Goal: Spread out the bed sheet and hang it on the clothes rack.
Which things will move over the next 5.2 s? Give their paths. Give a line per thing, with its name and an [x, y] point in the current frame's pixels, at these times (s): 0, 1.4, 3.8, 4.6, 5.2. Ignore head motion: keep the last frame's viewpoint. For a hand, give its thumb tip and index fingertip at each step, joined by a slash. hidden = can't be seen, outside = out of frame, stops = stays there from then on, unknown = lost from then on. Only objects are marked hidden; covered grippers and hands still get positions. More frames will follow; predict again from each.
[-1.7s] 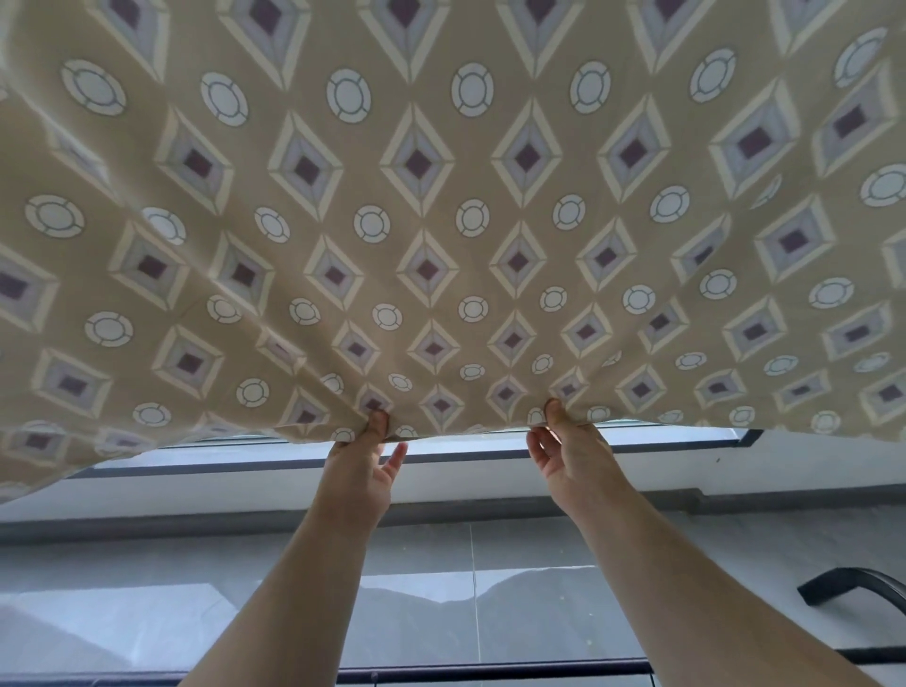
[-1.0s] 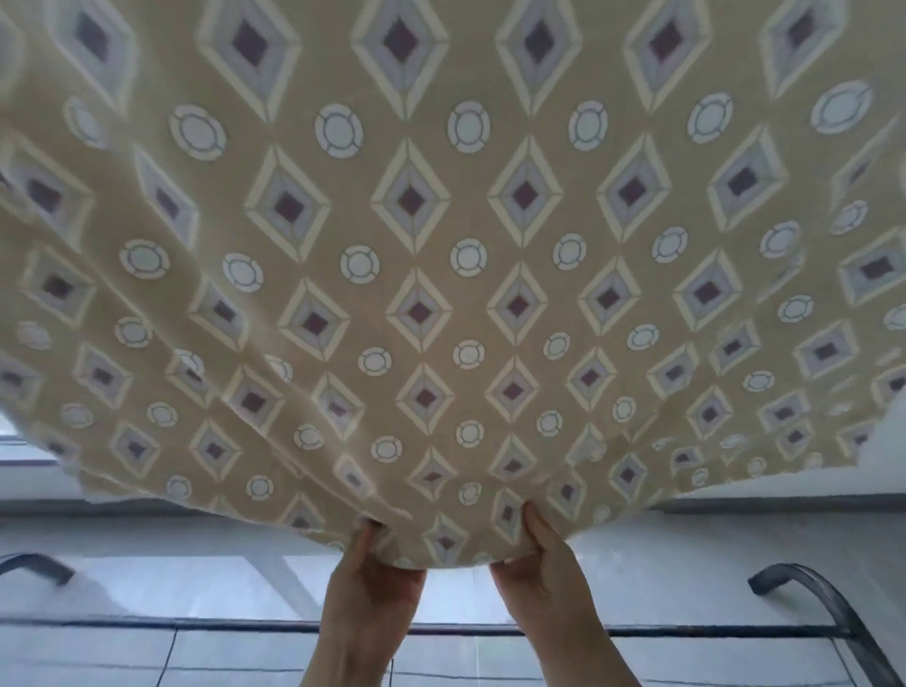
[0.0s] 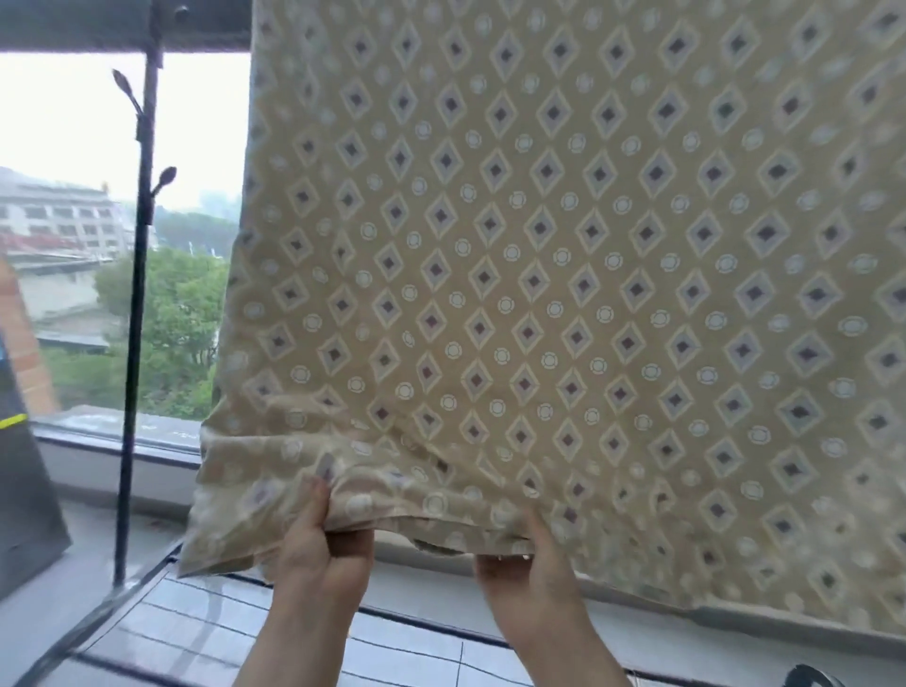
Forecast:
beige diamond-patterned bed sheet: [566, 269] [453, 236] [511, 305] [533, 308] [555, 299]
left hand: [328, 465]/[335, 452] [156, 526]/[153, 559] [254, 593]/[282, 575] [459, 517]/[466, 510] [519, 517]/[531, 500]
right hand: [513, 497]/[505, 505] [278, 490]/[259, 505] [423, 574]/[421, 561] [556, 527]/[544, 511] [665, 526]/[650, 507]

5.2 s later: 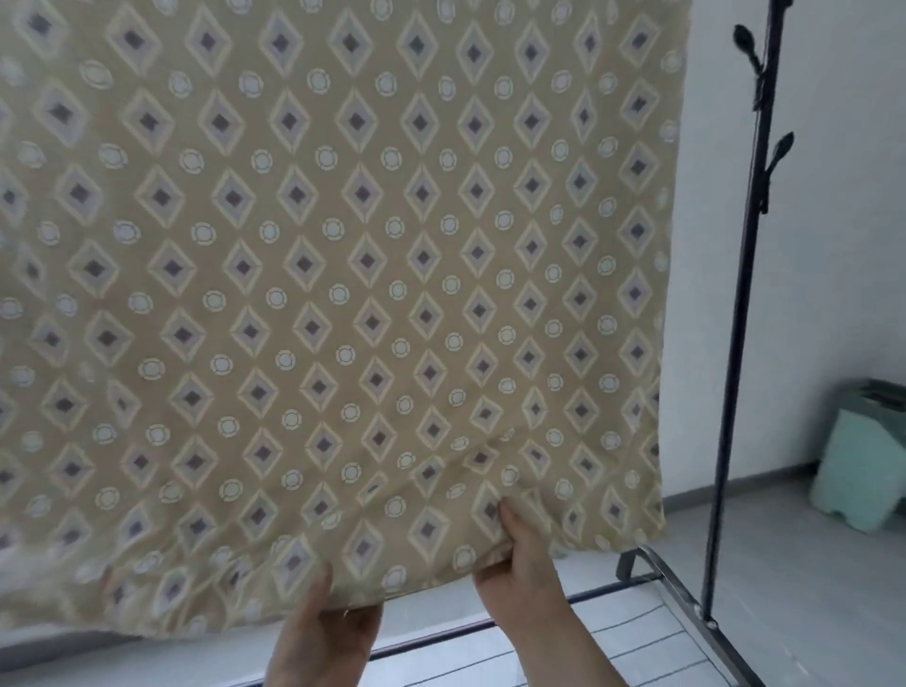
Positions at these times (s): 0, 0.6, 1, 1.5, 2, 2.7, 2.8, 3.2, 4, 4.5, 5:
beige diamond-patterned bed sheet: [340, 283] [362, 283] [432, 277] [437, 274] [426, 293] [412, 289] [408, 286] [405, 283] [416, 312] [403, 329] [396, 322]
left hand: [339, 556]/[356, 525] [397, 515]/[405, 500] [448, 484]/[452, 467] [510, 536]/[511, 515] [511, 570]/[507, 546] [533, 556]/[528, 534] [530, 560]/[524, 532] [509, 527]/[516, 524] [464, 557]/[464, 556] [506, 597]/[506, 579] [319, 593]/[314, 566]
right hand: [495, 503]/[480, 487] [550, 504]/[544, 491] [643, 495]/[646, 478] [638, 551]/[631, 533] [638, 566]/[640, 601] [648, 484]/[632, 489] [677, 511]/[672, 497] [640, 581]/[631, 584] [693, 605]/[674, 597] [620, 577]/[565, 586] [587, 579]/[584, 549]

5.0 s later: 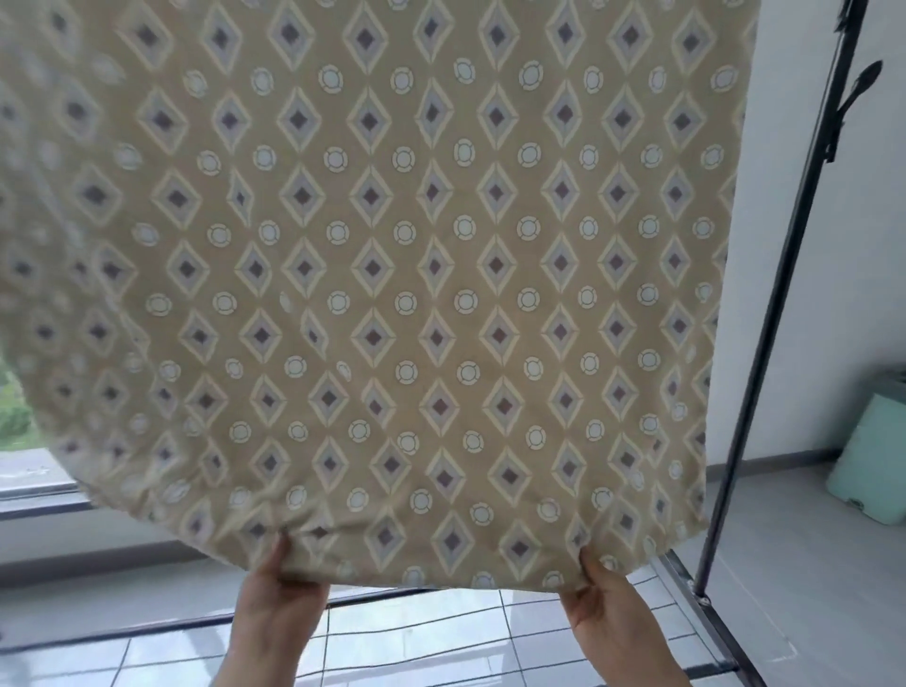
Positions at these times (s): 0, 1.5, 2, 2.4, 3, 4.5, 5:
beige diamond-patterned bed sheet: [382, 269] [336, 284] [315, 292] [303, 295] [317, 291] [314, 68] [314, 68]
left hand: [284, 541]/[290, 513] [305, 446]/[307, 442] [143, 440]/[137, 446] [71, 467]/[63, 463] [150, 465]/[138, 459] [171, 453]/[196, 370] outside
right hand: [567, 548]/[570, 518] [392, 407]/[380, 431] unknown

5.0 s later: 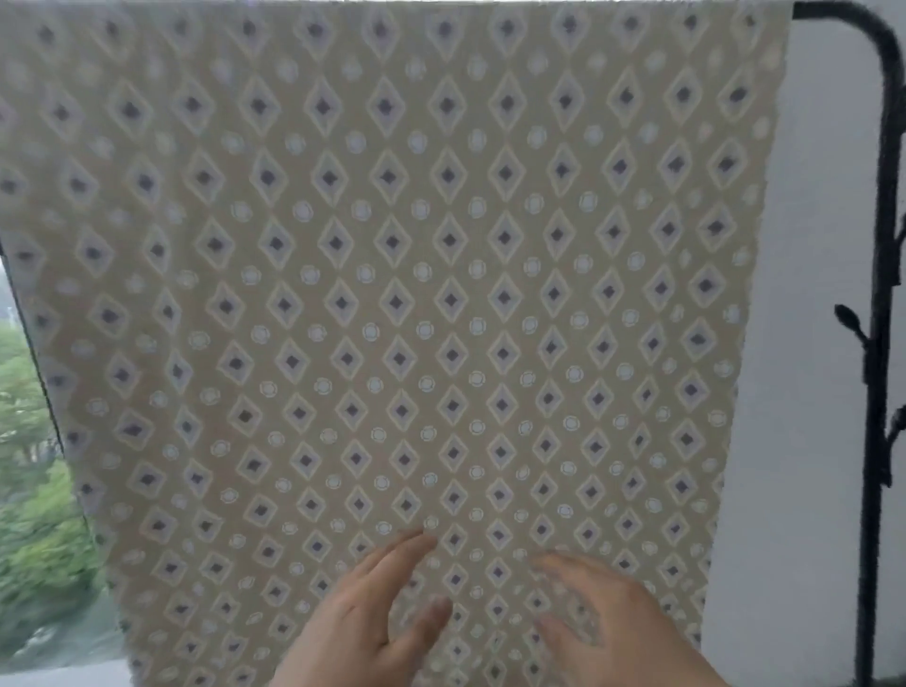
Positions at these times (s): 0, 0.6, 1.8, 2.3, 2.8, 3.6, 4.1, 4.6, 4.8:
beige diamond-patterned bed sheet: [403, 354] [403, 354] [539, 223] [475, 222] [425, 216] [322, 212] [312, 204] [315, 198] [316, 196]
left hand: [441, 623]/[447, 530] outside [507, 21]/[467, 47] [493, 28]/[469, 16] [335, 18]/[333, 27] outside/[57, 3] [56, 2]/[68, 7] [44, 16]/[61, 1] [26, 11]/[54, 6]
right hand: [519, 614]/[505, 574] outside [709, 5]/[753, 23] [540, 16]/[536, 22] [520, 15]/[530, 22] [345, 11]/[347, 10] [194, 17]/[200, 27] [215, 19]/[215, 31] [216, 18]/[204, 9]

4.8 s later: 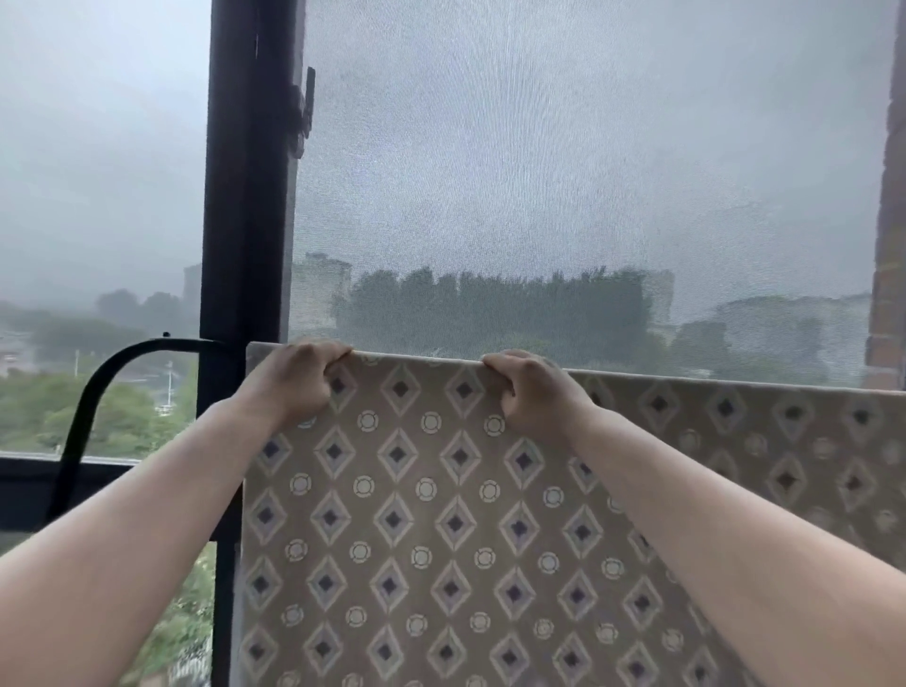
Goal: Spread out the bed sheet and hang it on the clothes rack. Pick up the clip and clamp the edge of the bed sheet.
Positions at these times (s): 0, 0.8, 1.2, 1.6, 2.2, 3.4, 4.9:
beige diamond-patterned bed sheet: [552, 531] [416, 680] stops
left hand: [334, 373]/[352, 358] outside unknown
right hand: [505, 388]/[484, 365] outside/[517, 678] unknown

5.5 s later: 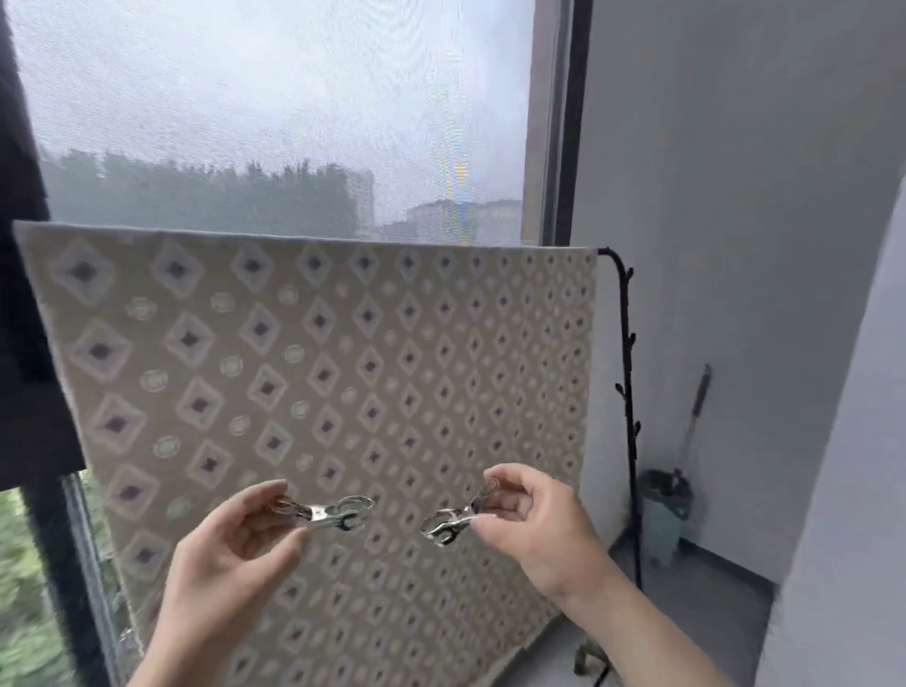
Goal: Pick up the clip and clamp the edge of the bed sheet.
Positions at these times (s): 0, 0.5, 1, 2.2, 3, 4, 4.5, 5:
beige diamond-patterned bed sheet: [347, 439] [347, 439] [347, 439] [347, 439] [347, 439] [347, 439] [347, 439] [474, 325]
silver metal clip: [326, 513] [310, 375] [144, 183] [101, 220] [145, 190] hidden hidden hidden
silver metal clip: [457, 518] [398, 380] [270, 257] [250, 240] [394, 270] [699, 262] [644, 246] [613, 236]
left hand: [305, 546]/[297, 495] [305, 387]/[284, 355] [119, 172]/[94, 125] [103, 194]/[113, 177] [341, 239]/[333, 212] [619, 253]/[613, 240] [581, 248]/[576, 237] [569, 254]/[566, 260]
right hand: [470, 527]/[481, 485] [407, 388]/[418, 361] [289, 265]/[290, 242] [273, 240]/[267, 214] [411, 269]/[413, 248] [705, 265]/[704, 244] [648, 246]/[648, 227] [612, 231]/[607, 220]

